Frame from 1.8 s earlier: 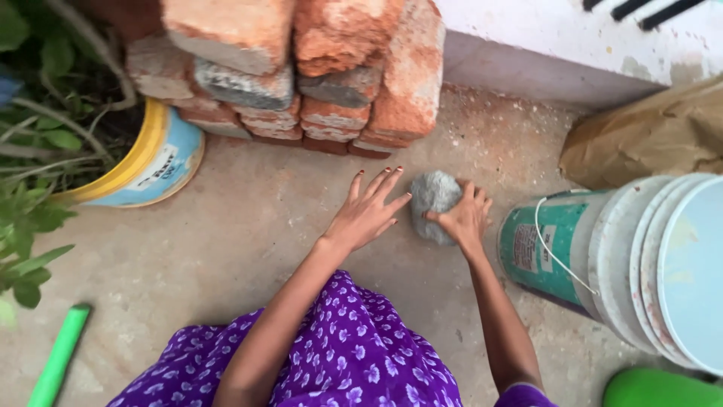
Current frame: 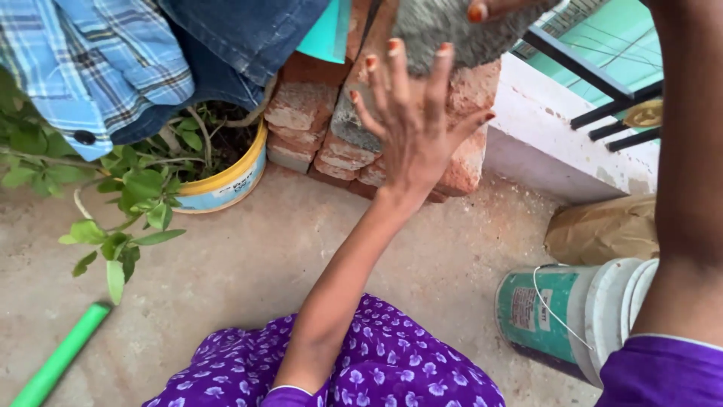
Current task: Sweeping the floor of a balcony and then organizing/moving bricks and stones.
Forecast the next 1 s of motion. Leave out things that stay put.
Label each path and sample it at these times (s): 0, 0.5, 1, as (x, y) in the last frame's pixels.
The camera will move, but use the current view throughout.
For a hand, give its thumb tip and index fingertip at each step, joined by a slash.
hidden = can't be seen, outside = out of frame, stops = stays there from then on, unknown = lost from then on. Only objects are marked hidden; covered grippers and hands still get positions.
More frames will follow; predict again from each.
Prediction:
left hand: (500, 118)/(446, 70) (462, 97)/(410, 36) (447, 65)/(452, 41)

